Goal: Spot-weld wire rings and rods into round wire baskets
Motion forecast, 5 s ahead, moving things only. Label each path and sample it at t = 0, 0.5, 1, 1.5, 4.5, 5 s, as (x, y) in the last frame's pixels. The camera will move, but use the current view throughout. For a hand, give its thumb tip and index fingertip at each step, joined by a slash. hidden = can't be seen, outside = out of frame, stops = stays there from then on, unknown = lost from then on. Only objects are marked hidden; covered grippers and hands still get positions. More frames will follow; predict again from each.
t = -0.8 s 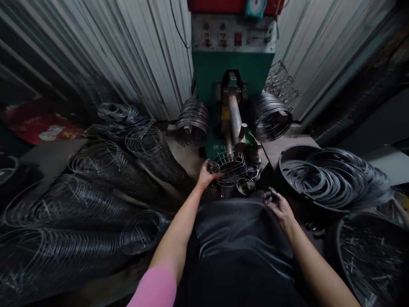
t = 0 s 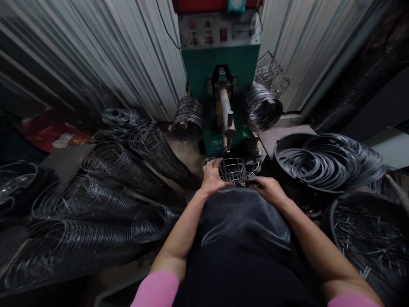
round wire basket: (232, 173) (233, 176) (231, 174) (229, 166) (225, 157) hidden
bunch of short wire rods: (252, 182) (240, 175) (236, 174) (234, 168) (267, 195) (264, 200)
left hand: (231, 184)/(223, 159) (232, 184)/(226, 159) (230, 181)/(223, 157) (228, 174)/(222, 153) unknown
right hand: (252, 186)/(248, 183) (237, 177)/(233, 177) (234, 178)/(230, 176) (232, 171)/(228, 170) (268, 191)/(267, 189) (260, 198)/(259, 196)

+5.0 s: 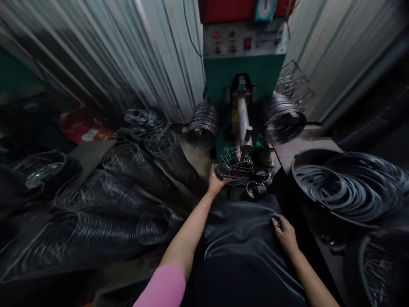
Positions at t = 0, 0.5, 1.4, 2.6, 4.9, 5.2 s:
round wire basket: hidden hidden (245, 193) (239, 183) (233, 181) (239, 187)
bunch of short wire rods: (277, 221) (272, 222) (257, 195) (243, 186) (270, 217) (257, 194)
right hand: (272, 218)/(271, 215) (269, 222)/(267, 218) (254, 204)/(254, 195) (242, 188)/(237, 187) (266, 215)/(265, 214) (254, 202)/(253, 196)

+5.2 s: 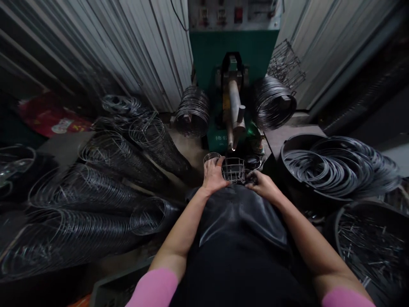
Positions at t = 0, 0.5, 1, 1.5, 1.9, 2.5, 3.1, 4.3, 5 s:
round wire basket: (233, 172) (235, 175) (233, 173) (232, 163) (233, 162) (233, 163) (232, 157) (230, 165) (233, 171)
bunch of short wire rods: (251, 178) (242, 177) (238, 177) (236, 166) (237, 163) (237, 161) (247, 165) (263, 183) (256, 186)
left hand: (230, 182)/(224, 157) (234, 185)/(230, 160) (232, 182)/(228, 157) (231, 170)/(227, 147) (233, 166)/(227, 145) (233, 164)/(227, 145) (233, 159)/(226, 139) (223, 171)/(214, 152) (232, 181)/(224, 157)
right hand: (248, 186)/(247, 180) (240, 179)/(235, 179) (237, 181)/(232, 178) (235, 168)/(231, 167) (236, 164)/(231, 163) (239, 163)/(232, 161) (242, 165)/(245, 158) (262, 179)/(262, 177) (254, 190)/(250, 187)

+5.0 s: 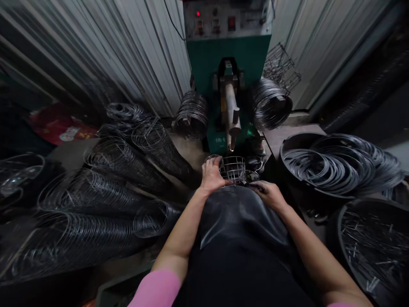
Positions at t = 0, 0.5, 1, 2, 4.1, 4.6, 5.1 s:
round wire basket: (231, 171) (233, 175) (231, 171) (229, 160) stops
bunch of short wire rods: (255, 186) (240, 177) (236, 174) (235, 157) (249, 199) hidden hidden
left hand: (231, 182)/(222, 158) (233, 184)/(226, 159) (230, 179)/(225, 155) (231, 163)/(222, 143) (191, 162)/(177, 153) (149, 238)/(149, 238) (148, 227)/(149, 228)
right hand: (253, 189)/(249, 187) (237, 180)/(232, 179) (234, 177)/(229, 175) (236, 161)/(229, 156) (246, 196)/(246, 195) (244, 192)/(243, 195) (243, 190)/(241, 191)

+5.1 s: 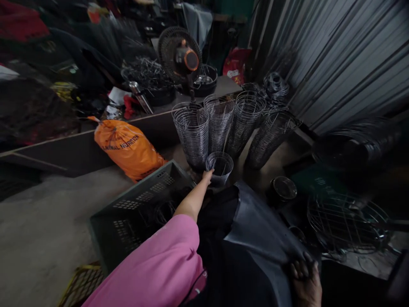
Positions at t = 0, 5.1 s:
short stack of wire baskets: (219, 170) (238, 166)
left hand: (214, 170)/(212, 171) (258, 196)/(257, 194)
right hand: (316, 263)/(305, 255) (306, 259)/(300, 252)

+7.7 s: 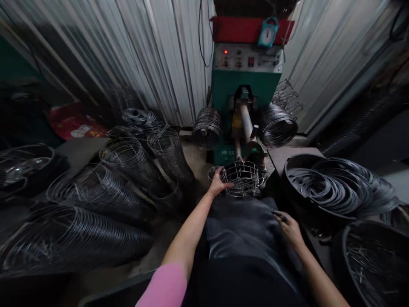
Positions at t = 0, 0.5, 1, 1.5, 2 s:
round wire basket: (242, 179) (250, 186) (243, 185) (243, 180) (243, 174)
bunch of short wire rods: (279, 217) (262, 186) (249, 187) (247, 184) (246, 178)
left hand: (235, 186)/(225, 167) (250, 198)/(244, 171) (242, 194)/(236, 169) (240, 187)/(235, 165) (240, 180)/(236, 160)
right hand: (274, 215)/(272, 213) (258, 194)/(258, 188) (250, 190)/(242, 186) (248, 188)/(239, 184) (248, 180)/(240, 178)

